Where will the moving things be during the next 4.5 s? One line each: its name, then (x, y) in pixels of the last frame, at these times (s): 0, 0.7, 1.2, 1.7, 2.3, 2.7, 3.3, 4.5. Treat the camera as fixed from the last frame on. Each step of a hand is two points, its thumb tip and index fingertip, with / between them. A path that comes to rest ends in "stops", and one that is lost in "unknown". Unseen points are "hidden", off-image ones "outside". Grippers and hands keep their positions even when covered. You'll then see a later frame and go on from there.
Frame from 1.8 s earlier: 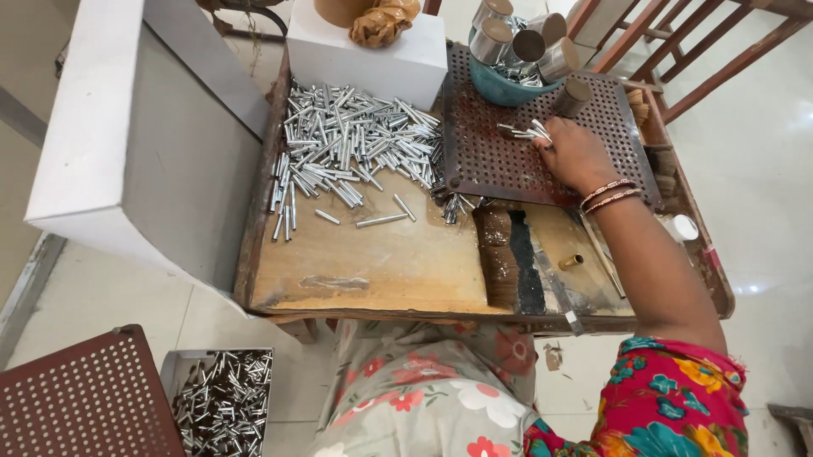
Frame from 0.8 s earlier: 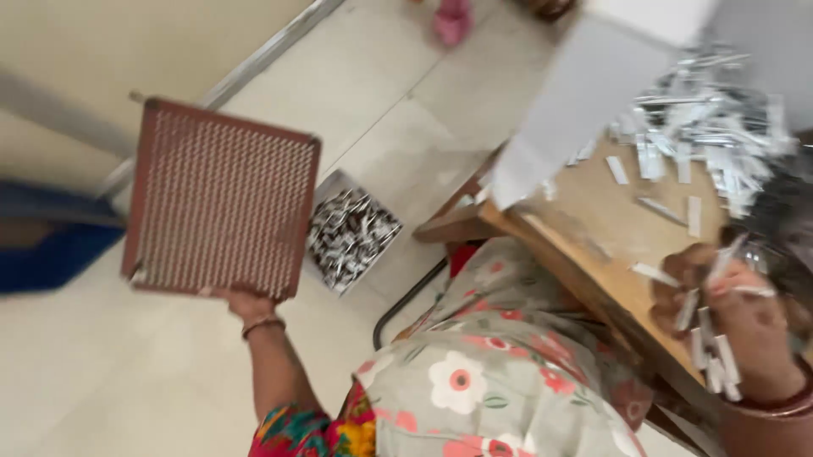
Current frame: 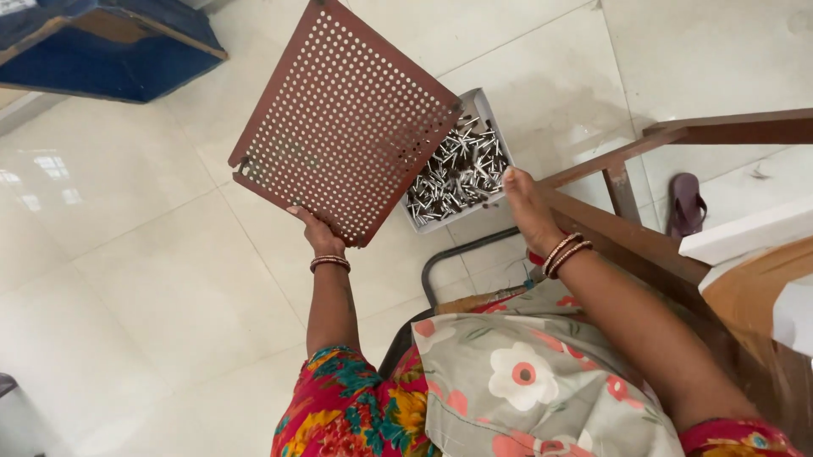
brown perforated tray: (346, 123) (422, 149) (419, 147) (418, 133) (457, 152) stops
left hand: (288, 209)/(313, 207) (357, 189)/(373, 202) (362, 181)/(377, 195) (359, 166)/(362, 188) (606, 292)/(626, 268) (739, 444)/outside outside outside
right hand: (510, 175)/(507, 172) (574, 240)/(561, 231) (597, 324)/(596, 291) (621, 363)/(627, 327) outside outside outside outside

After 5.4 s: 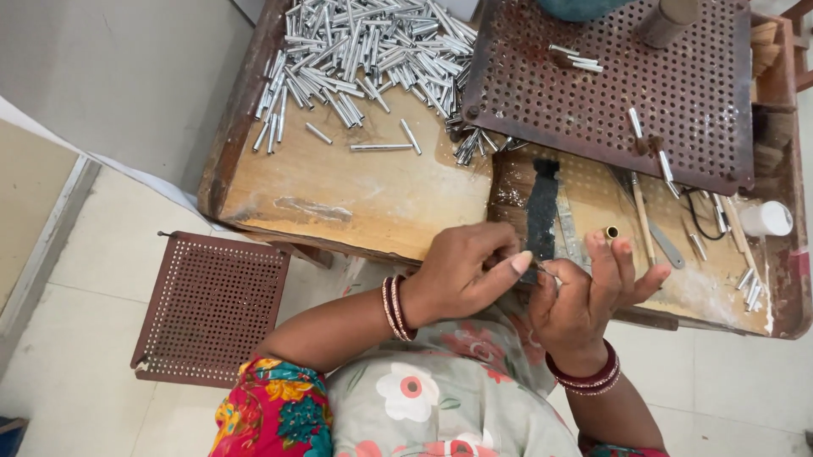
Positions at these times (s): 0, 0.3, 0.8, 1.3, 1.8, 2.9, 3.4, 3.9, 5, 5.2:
small tuft of brown bristles: (539, 267) (545, 266) (616, 237) (606, 228) hidden hidden hidden hidden (585, 271) (592, 280)
left hand: (523, 262)/(506, 258) (543, 271)/(533, 272) (572, 233)/(569, 179) (591, 235)/(634, 177) (589, 234)/(641, 166) (503, 212)/(494, 195) (497, 209)/(489, 193) (496, 215)/(488, 199) (586, 266)/(575, 271) (539, 230)/(543, 220)
right hand: (546, 273)/(556, 266) (541, 282)/(548, 264) (630, 235)/(626, 236) (609, 230)/(609, 230) (582, 279)/(639, 214) (582, 242)/(604, 237) (581, 234)/(602, 231) (605, 225)/(612, 221) (587, 268)/(593, 268) (614, 276)/(612, 271)

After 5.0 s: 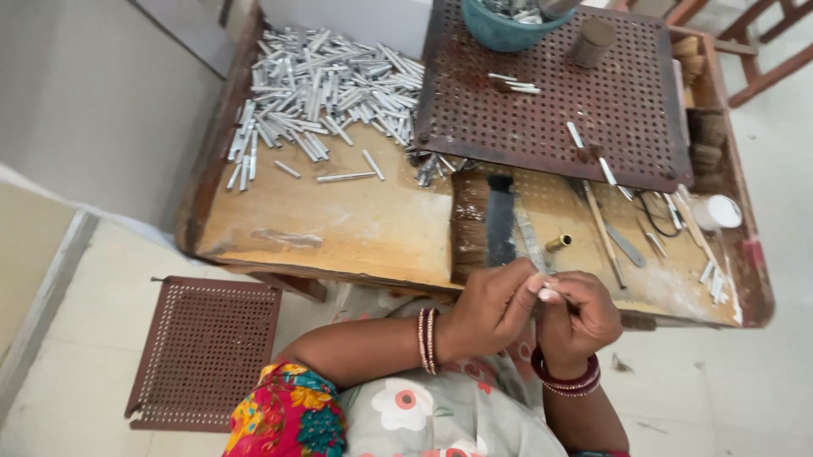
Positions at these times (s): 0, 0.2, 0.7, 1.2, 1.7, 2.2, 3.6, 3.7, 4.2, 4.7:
thin wooden stick with metal tip: (603, 234) (603, 234) (603, 234) (603, 234) (603, 234) (603, 234) (603, 234) (603, 234) (603, 234) (596, 254)
silver metal ferrule: hidden hidden hidden (517, 261) (532, 290) (530, 295) (520, 299) (523, 304) (509, 268) (471, 224)
small tuft of brown bristles: (544, 284) (553, 293) (583, 279) (563, 284) (549, 292) (543, 299) (540, 301) (539, 307) hidden hidden
left hand: (539, 279)/(532, 285) (498, 250)/(501, 240) (357, 121)/(357, 109) (508, 253)/(510, 243) (517, 293)/(523, 279) (514, 295)/(520, 282) (512, 304)/(515, 292) (508, 307)/(513, 297) (507, 280)/(511, 273) (472, 232)/(477, 234)
right hand: (547, 281)/(555, 282) (570, 286)/(571, 283) (597, 275)/(597, 275) (578, 283)/(576, 278) (568, 292)/(557, 285) (545, 295)/(549, 290) (534, 332)/(551, 284) (531, 310)/(541, 292) (538, 282)/(537, 270) (607, 284)/(616, 283)

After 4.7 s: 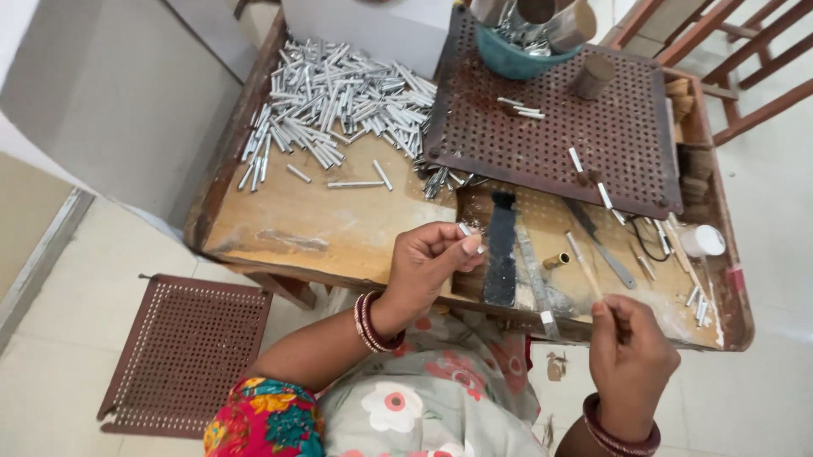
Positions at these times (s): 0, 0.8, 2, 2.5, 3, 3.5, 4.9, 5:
thin wooden stick with metal tip: (587, 270) (566, 266) (592, 262) stops
silver metal ferrule: (470, 236) (478, 251) (511, 322) (522, 334) (570, 338) (562, 348) (592, 134) (592, 134)
small tuft of brown bristles: hidden hidden hidden hidden (566, 322) (558, 335) (578, 141) (578, 141)
left hand: (471, 244)/(475, 246) (484, 261)/(477, 268) (502, 289)/(501, 299) (524, 320)/(520, 322) (525, 363)/(523, 344) (503, 352)/(510, 341) (447, 278)/(438, 237) (450, 287)/(447, 252)
right hand: (595, 301)/(604, 299) (580, 296)/(585, 290) (514, 332)/(525, 327) (516, 337)/(528, 341) (569, 343)/(577, 335) (568, 358)/(566, 344) (469, 282)/(476, 282) (470, 281)/(479, 283)

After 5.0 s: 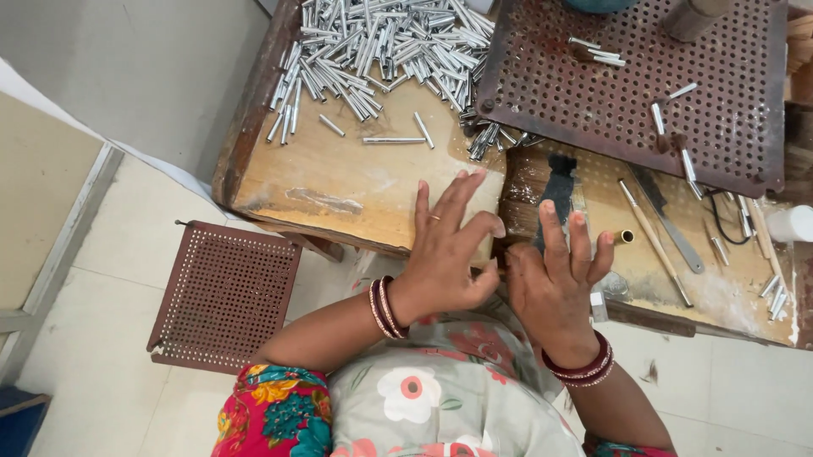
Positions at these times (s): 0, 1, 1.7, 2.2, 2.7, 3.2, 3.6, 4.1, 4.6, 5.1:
small tuft of brown bristles: (502, 263) (551, 274) (625, 234) hidden hidden hidden hidden hidden (625, 272) (598, 278)
left hand: (489, 258)/(491, 220) (555, 283)/(544, 284) (611, 239)/(653, 185) (607, 243)/(666, 172) (537, 204)/(520, 209) (498, 188)/(490, 185) (499, 190)/(492, 185) (498, 189)/(492, 177) (609, 266)/(611, 249) (599, 279)/(588, 281)
right hand: (511, 251)/(521, 254) (549, 290)/(563, 278) (638, 232)/(633, 232) (606, 256)/(645, 213) (605, 235)/(626, 230) (603, 246)/(621, 242) (603, 241)/(624, 240) (631, 225)/(636, 222) (659, 284)/(649, 276) (592, 284)/(603, 275)

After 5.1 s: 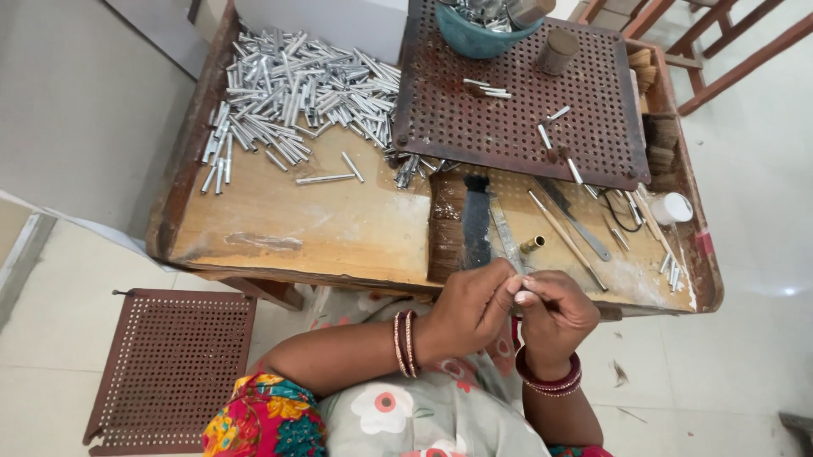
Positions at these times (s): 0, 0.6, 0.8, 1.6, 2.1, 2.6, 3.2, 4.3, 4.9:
small brass cylinder: (532, 244) (532, 244) (532, 244) (532, 244) (532, 244) (532, 244) (532, 244) (544, 242) (559, 221)
silver metal ferrule: hidden hidden hidden (515, 288) (461, 210) (410, 135) stops
small tuft of brown bristles: (522, 284) (553, 287) (551, 285) (525, 294) (581, 250) (557, 242) hidden hidden hidden
left hand: (519, 284)/(513, 288) (346, 123)/(348, 118) (338, 116)/(334, 107) (497, 298)/(509, 285) (465, 224)/(470, 190) (537, 248)/(569, 205) (495, 262)/(511, 183) (489, 278)/(482, 253) (286, 319)/(295, 332)
right hand: (520, 290)/(529, 282) (568, 284)/(570, 282) (565, 284)/(570, 279) (538, 291)/(532, 290) (591, 254)/(588, 252) (556, 244)/(558, 243) (542, 257)/(583, 213) (542, 246)/(542, 235) (539, 229)/(555, 215)

